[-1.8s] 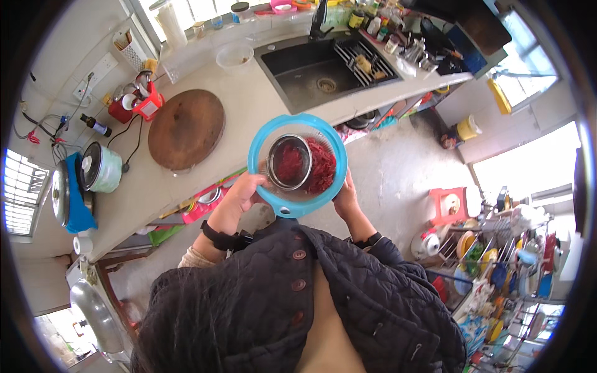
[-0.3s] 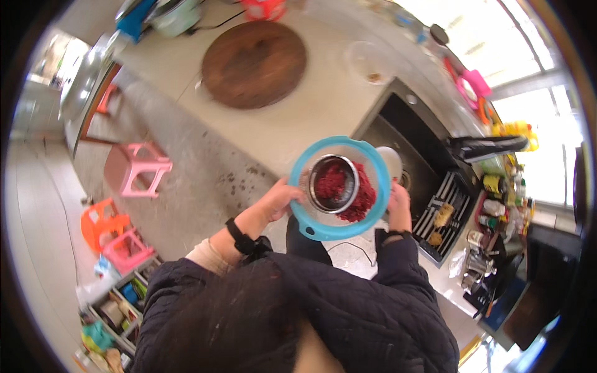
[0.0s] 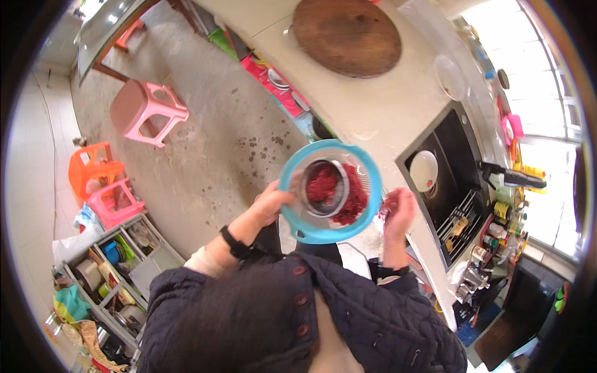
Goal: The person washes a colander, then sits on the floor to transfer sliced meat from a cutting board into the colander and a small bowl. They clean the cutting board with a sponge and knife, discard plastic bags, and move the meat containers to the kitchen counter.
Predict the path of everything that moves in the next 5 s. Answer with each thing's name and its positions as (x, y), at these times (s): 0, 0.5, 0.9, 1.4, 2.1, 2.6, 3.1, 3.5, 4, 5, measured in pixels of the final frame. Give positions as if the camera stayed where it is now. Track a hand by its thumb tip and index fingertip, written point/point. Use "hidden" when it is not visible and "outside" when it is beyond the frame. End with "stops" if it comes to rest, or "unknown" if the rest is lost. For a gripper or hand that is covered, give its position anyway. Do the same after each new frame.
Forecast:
blue colander holding sliced meat and a small steel bowl: (330, 191) (235, 175) (247, 159) (243, 152) (266, 133) (400, 136) (389, 127) (390, 121) stops
empty stainless steel bowl: hidden (329, 126) (330, 126) (306, 144) (433, 179) hidden hidden hidden hidden hidden
left hand: (292, 200)/(300, 177) (222, 195)/(221, 178) (234, 177)/(234, 163) (224, 173)/(225, 155) (215, 168)/(234, 136) (384, 141)/(378, 127) (293, 201)/(291, 195) (249, 243)/(248, 240) (249, 240)/(247, 233) (247, 265)/(241, 250)
right hand: (404, 192)/(396, 190) (328, 142)/(324, 144) (331, 136)/(330, 136) (310, 162)/(311, 161) (413, 201)/(407, 201) (412, 166)/(415, 156) (402, 155)/(402, 146) (411, 171)/(407, 165) (423, 183)/(419, 176) (408, 148)/(400, 144)

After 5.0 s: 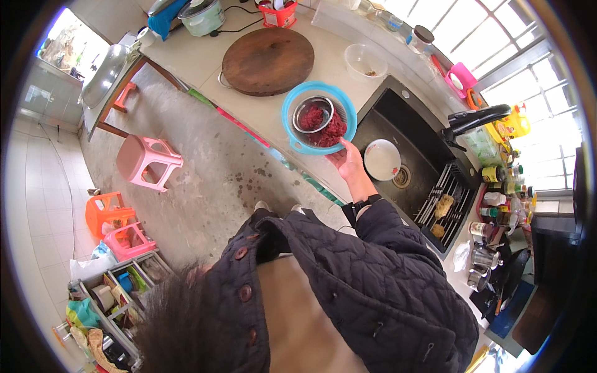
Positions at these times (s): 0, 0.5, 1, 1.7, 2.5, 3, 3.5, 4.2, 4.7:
blue colander holding sliced meat and a small steel bowl: (319, 117) (322, 117) (328, 117) (322, 120) (252, 117) (147, 166) (113, 169) (90, 135) (105, 89)
smartphone: hidden (191, 260) (168, 205) (195, 223) hidden hidden hidden hidden hidden
left hand: (225, 272)/(221, 262) (211, 272)/(208, 255) (163, 226)/(185, 185) (203, 234)/(200, 224) (203, 261)/(201, 258) (118, 199)/(130, 185) (109, 194)/(108, 183) (83, 156)/(85, 148) (90, 101)/(95, 99)
right hand: (341, 138)/(336, 138) (345, 135)/(339, 136) (338, 143)/(337, 133) (334, 146)/(335, 135) (273, 141)/(273, 126) (166, 167)/(164, 158) (121, 162)/(119, 152) (96, 119)/(97, 119) (113, 78)/(115, 75)

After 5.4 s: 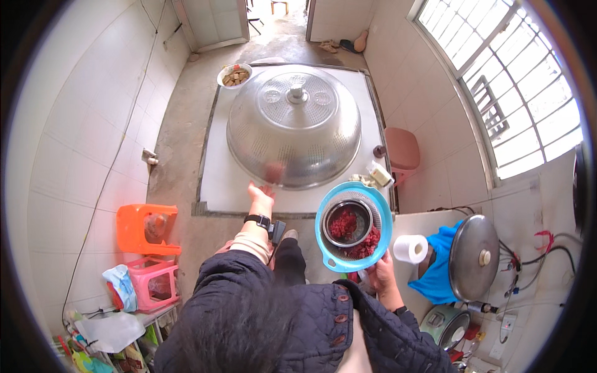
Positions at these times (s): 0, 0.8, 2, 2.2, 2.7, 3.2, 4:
blue colander holding sliced meat and a small steel bowl: (354, 227) (372, 190) (377, 192) (371, 183) (378, 171) (376, 186) (401, 231)
large domed metal food cover: (294, 126) (299, 95) (291, 129) (292, 128) (426, 351) stops
white bowl of brown tofu slices: (234, 76) (234, 76) (234, 76) (234, 76) (234, 76) (233, 83) (262, 118)
left hand: (249, 181)/(262, 186) (241, 125)/(251, 123) (257, 180)/(263, 177) (242, 166)/(244, 165) (222, 94)/(221, 100) (223, 95)/(226, 96) (226, 133)/(228, 136)
right hand: (371, 252)/(375, 239) (390, 218)/(390, 207) (393, 224)/(395, 211) (388, 212)/(388, 201) (383, 185)/(385, 179) (384, 194)/(385, 190) (410, 263)/(411, 248)

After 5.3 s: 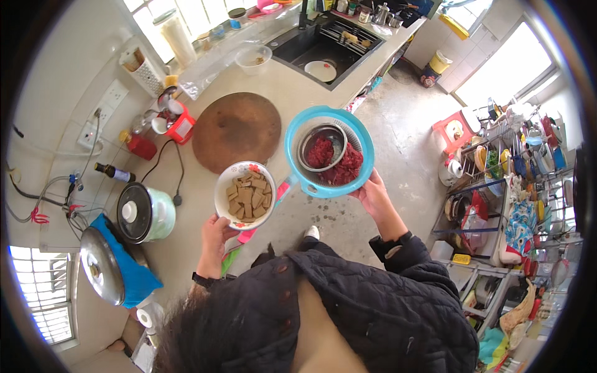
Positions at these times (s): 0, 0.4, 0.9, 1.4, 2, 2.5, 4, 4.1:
blue colander holding sliced meat and a small steel bowl: (329, 151) (321, 91) (293, 74) (293, 76) (276, 69) (268, 66) stops
white bowl of brown tofu slices: (245, 195) (285, 151) (304, 118) (288, 125) (230, 103) (229, 102) hidden hidden
left hand: (227, 220)/(231, 214) (265, 172)/(267, 168) (289, 142)/(290, 140) (270, 151)/(272, 149) (230, 124)/(228, 123) (228, 120)/(231, 125) (415, 84)/(417, 79) (417, 83)/(419, 79)
right hand: (357, 173)/(356, 161) (339, 114)/(340, 107) (312, 91)/(311, 86) (317, 98)/(311, 91) (298, 96)/(293, 89) (288, 97)/(289, 93) (502, 111)/(508, 109) (512, 104)/(519, 103)

